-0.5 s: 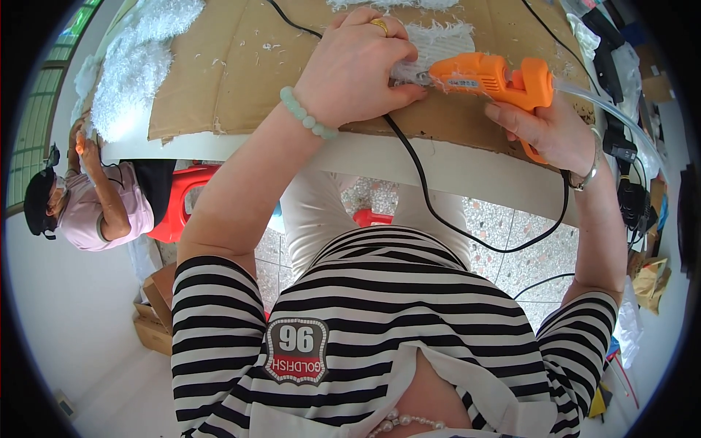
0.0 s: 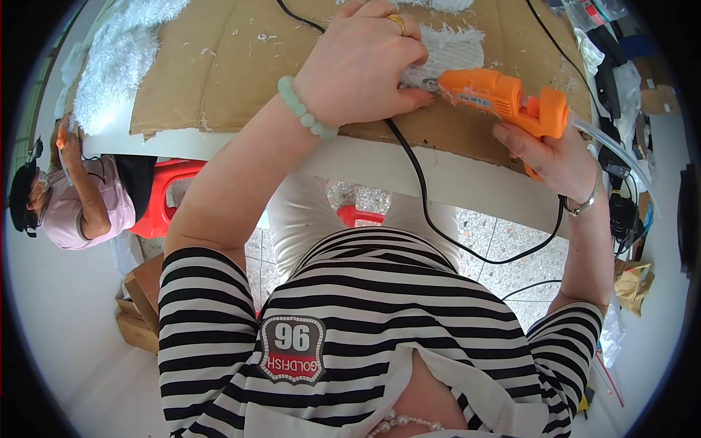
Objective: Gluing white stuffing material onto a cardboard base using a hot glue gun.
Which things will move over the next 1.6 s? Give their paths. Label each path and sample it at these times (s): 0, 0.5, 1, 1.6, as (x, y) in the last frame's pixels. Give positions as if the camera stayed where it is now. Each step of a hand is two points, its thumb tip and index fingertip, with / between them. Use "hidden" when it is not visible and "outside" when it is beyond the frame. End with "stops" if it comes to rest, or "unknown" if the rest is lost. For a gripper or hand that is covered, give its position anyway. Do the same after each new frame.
orange hot glue gun: (504, 100) (504, 120) (512, 117) (517, 104)
right hand: (501, 134)/(501, 119) (500, 151)/(503, 135) (506, 151)/(507, 133) (505, 137)/(509, 120)

